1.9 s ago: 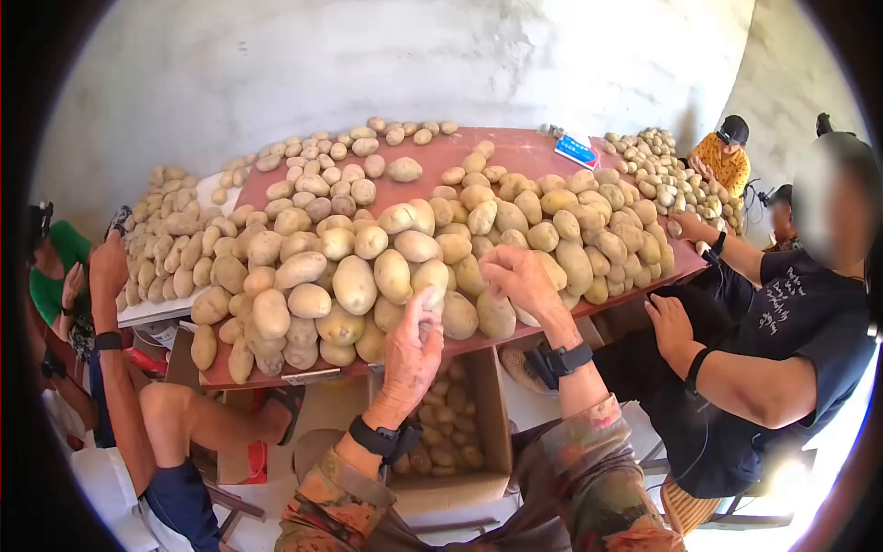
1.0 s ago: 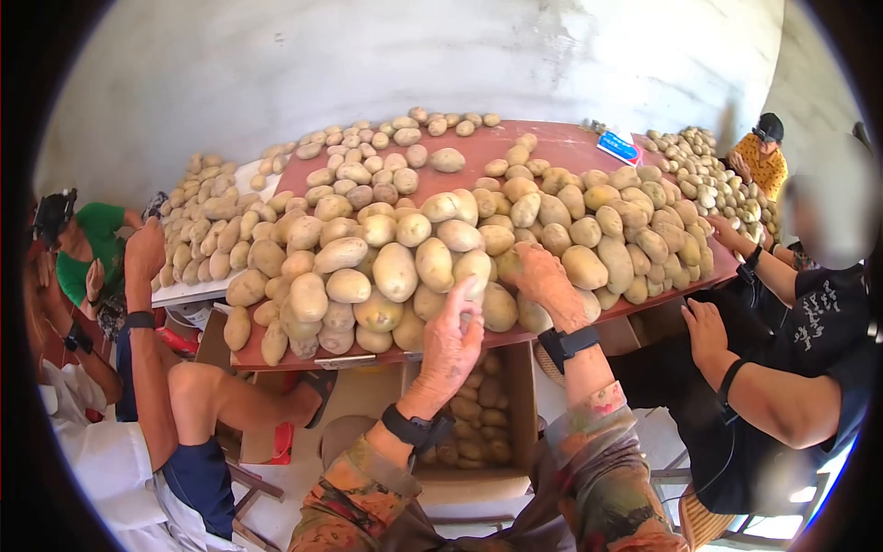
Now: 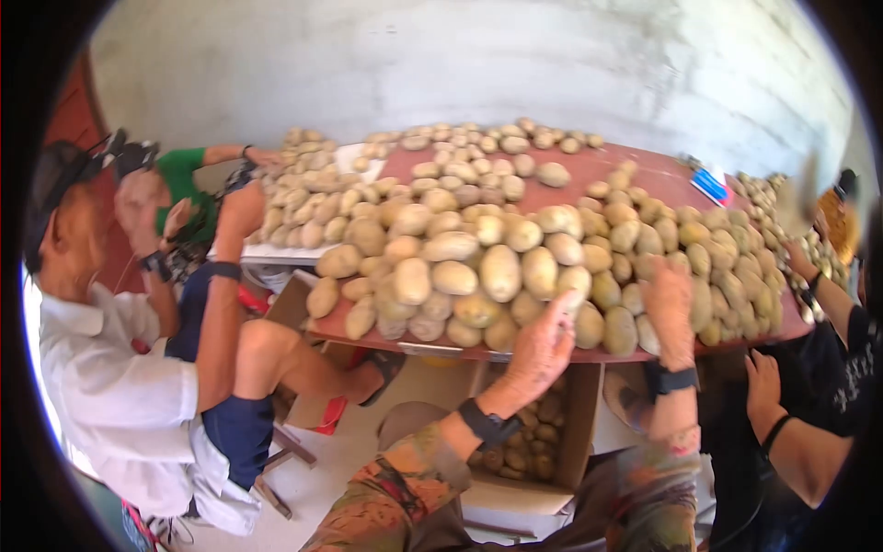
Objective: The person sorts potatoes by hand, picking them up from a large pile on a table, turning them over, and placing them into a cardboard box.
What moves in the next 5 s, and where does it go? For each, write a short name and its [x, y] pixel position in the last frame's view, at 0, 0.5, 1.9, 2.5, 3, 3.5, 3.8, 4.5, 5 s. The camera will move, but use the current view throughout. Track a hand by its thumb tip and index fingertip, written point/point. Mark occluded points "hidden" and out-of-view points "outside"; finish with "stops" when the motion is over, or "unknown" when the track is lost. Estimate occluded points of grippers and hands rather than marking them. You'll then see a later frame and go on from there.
large round yellow potato: [671, 298] [667, 297] [673, 291] [657, 304] [630, 310] [635, 306] [623, 299] stops
right hand: [648, 285]/[654, 267] [664, 321]/[674, 281] [672, 298]/[682, 272] [664, 306]/[665, 283] [621, 325]/[643, 288] [616, 321]/[639, 280] [604, 327]/[619, 285] [606, 321]/[610, 286] [596, 317]/[615, 272]

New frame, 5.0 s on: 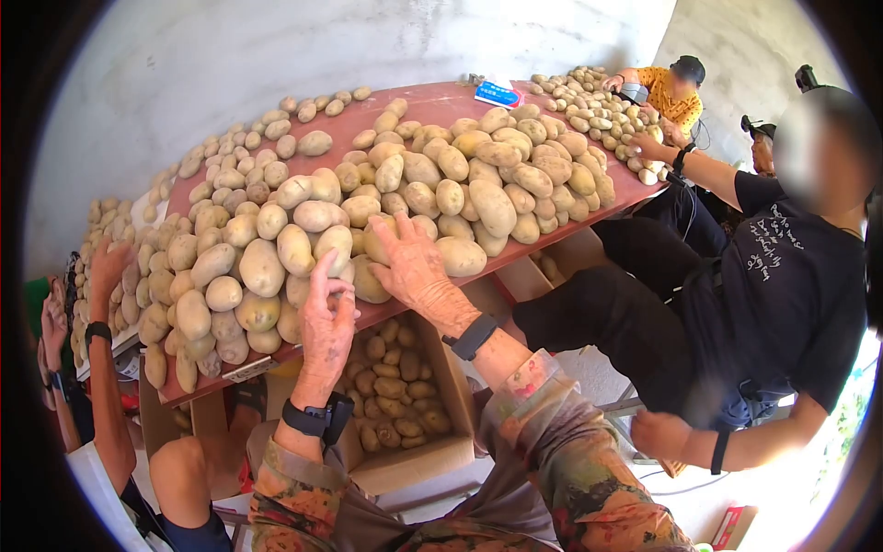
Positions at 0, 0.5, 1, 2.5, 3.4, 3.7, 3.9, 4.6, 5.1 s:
large long tan potato: [491, 207] [491, 207] [486, 200] [482, 202] [429, 230] [428, 232] [435, 238] stops
right hand: [376, 268]/[375, 215] [380, 240]/[393, 193] [482, 223]/[494, 191] [491, 194]/[484, 179] [426, 254]/[430, 209] [425, 253]/[431, 212] [441, 224]/[451, 192] [423, 204]/[433, 205] [430, 204]/[437, 202]

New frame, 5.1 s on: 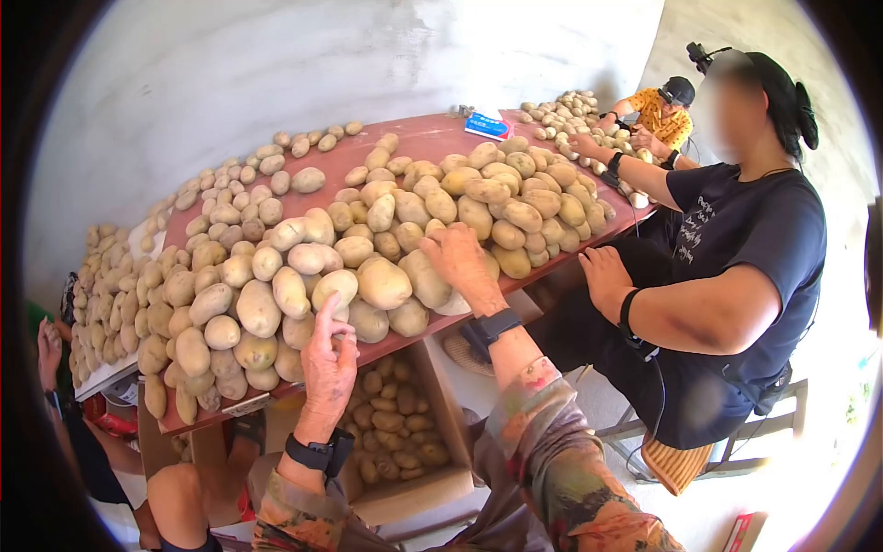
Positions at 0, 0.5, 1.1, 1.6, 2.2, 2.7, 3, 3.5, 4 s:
pale oblong potato: [334, 291] [334, 291] [331, 294] [331, 289] [338, 289] [406, 244] [451, 250] [494, 244] [466, 257]
left hand: [348, 338]/[334, 295] [351, 337]/[340, 299] [339, 333]/[327, 307] [336, 329]/[318, 294] [351, 338]/[337, 300] [348, 338]/[339, 303] [352, 336]/[355, 315] [362, 339]/[367, 322] [363, 343]/[368, 325]
right hand: [421, 244]/[428, 241] [345, 270]/[344, 245] [321, 301]/[326, 290] [337, 320]/[319, 281] [343, 308]/[335, 286] [412, 258]/[415, 224] [455, 252]/[460, 236] [500, 242]/[499, 227] [479, 248]/[472, 238]

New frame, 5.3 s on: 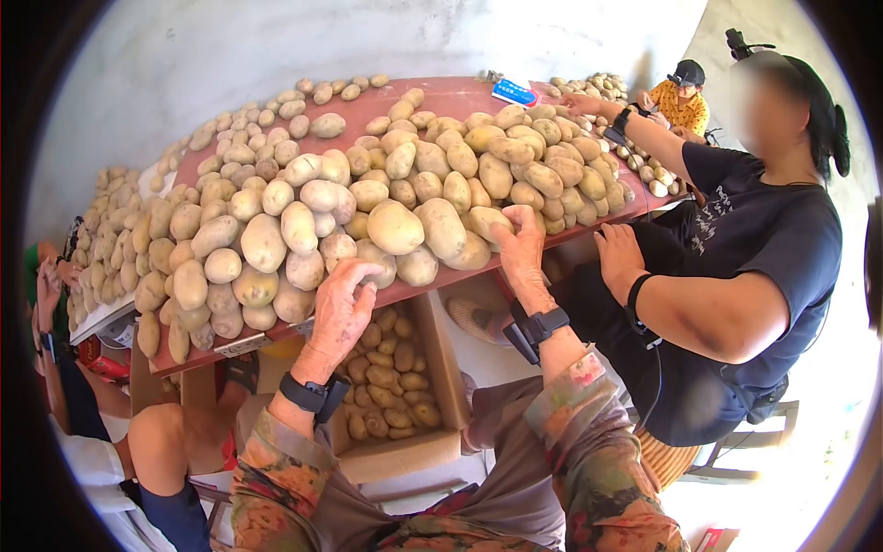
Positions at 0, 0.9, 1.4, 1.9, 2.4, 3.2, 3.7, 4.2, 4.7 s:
large round yellow potato: [395, 226] [395, 226] [387, 223] [382, 226] [471, 196] [466, 206] [467, 209] [463, 202] [463, 202]
left hand: [368, 286]/[377, 271] [371, 289]/[379, 272] [371, 290]/[377, 274] [367, 293]/[373, 275] [369, 292]/[377, 274] [373, 294]/[378, 276] [367, 291]/[373, 276] [366, 287]/[375, 275] [333, 276]/[343, 267]
right hand: [492, 225]/[503, 214] [470, 212]/[481, 187] [377, 250]/[381, 202] [374, 247]/[376, 197] [454, 212]/[477, 165] [456, 223]/[470, 183] [456, 226]/[476, 181] [433, 203]/[452, 157] [318, 203]/[314, 150]

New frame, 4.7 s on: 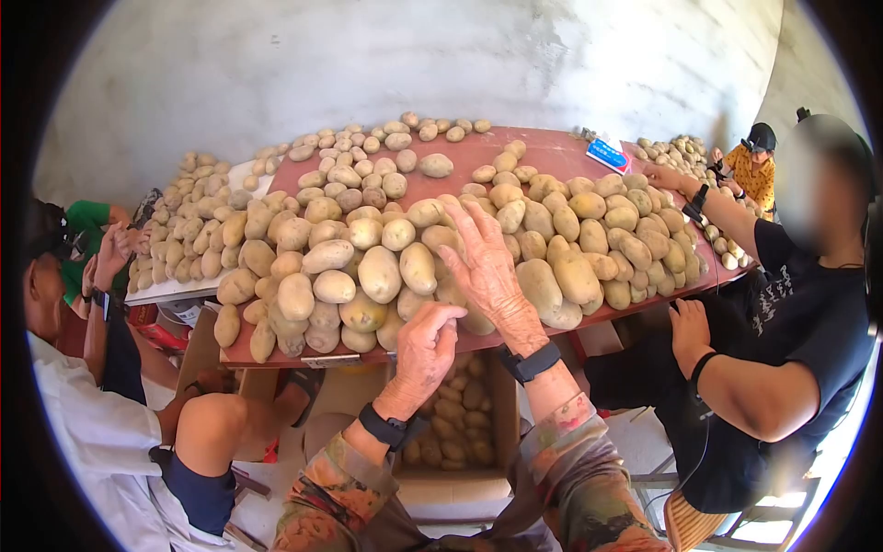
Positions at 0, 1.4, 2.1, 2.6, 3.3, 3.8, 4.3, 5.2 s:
left hand: [448, 319]/[460, 313] [431, 288]/[431, 263] [434, 293]/[441, 279] [433, 293]/[442, 280] [428, 291]/[433, 274] stops
right hand: [447, 251]/[452, 202] [429, 241]/[423, 205] [481, 235]/[488, 205] [552, 244]/[552, 229] [505, 228]/[518, 196] [452, 256]/[462, 228] [461, 269]/[457, 233] [509, 247]/[523, 222]

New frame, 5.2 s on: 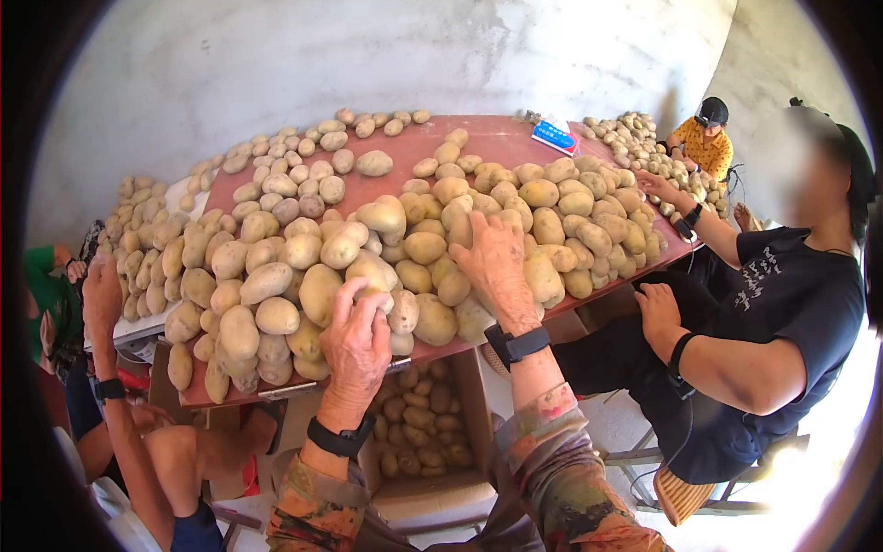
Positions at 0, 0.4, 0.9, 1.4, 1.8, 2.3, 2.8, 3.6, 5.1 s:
smooth yellowish oval potato: [370, 275] [369, 283] [367, 279] [371, 282] [445, 231] hidden hidden hidden hidden
pinkish beige oval potato: [402, 253] [402, 253] [402, 253] [402, 253] [402, 253] [402, 253] [402, 253] [386, 258] [568, 226]
left hand: [374, 314]/[383, 298] [364, 313]/[367, 286] [354, 316]/[344, 275] [360, 315]/[353, 276] [363, 319]/[364, 286] [365, 316]/[372, 291] [342, 315]/[341, 281] [365, 326]/[374, 309] [374, 324]/[380, 314]
right hand: [459, 249]/[472, 220] [460, 242]/[470, 230] [367, 302]/[359, 262] [371, 314]/[360, 267] [447, 255]/[444, 208] [523, 240]/[525, 219] [412, 257]/[412, 223] [409, 274]/[416, 235] [557, 235]/[570, 214]

